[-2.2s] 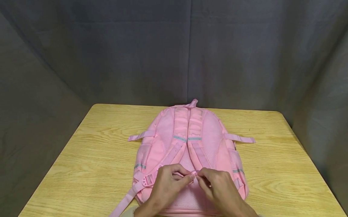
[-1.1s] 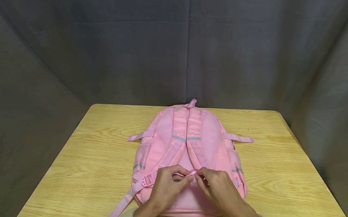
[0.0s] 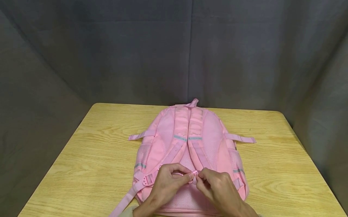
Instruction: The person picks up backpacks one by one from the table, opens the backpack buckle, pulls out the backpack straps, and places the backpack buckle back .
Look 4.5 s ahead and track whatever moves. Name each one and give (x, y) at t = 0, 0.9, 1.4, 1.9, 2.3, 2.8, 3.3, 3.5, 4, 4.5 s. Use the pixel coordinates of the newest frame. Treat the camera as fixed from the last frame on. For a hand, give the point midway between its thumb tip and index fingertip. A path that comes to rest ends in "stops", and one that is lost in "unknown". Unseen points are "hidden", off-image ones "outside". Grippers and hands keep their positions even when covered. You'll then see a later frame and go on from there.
pink plastic buckle clip: (192, 175) (192, 174) (192, 174) (191, 174) (193, 177) (195, 180) (194, 179) (194, 179) (194, 181) (196, 184)
pink chest strap webbing: (196, 178) (197, 174) (197, 174) (198, 174) (200, 183) (200, 187) (200, 188) (201, 188) (202, 183) (199, 176)
right hand: (199, 176) (198, 174) (199, 176) (198, 173) (201, 165) (196, 171) stops

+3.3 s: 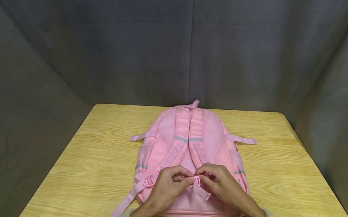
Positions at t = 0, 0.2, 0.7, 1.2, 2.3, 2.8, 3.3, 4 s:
pink plastic buckle clip: (195, 180) (195, 180) (194, 182) (197, 185) (178, 166) (173, 163) stops
pink chest strap webbing: (201, 189) (202, 189) (203, 184) (200, 177) (196, 173) (198, 176) (194, 175) (194, 176)
left hand: (194, 174) (193, 174) (194, 176) (195, 177) (182, 164) (176, 160) stops

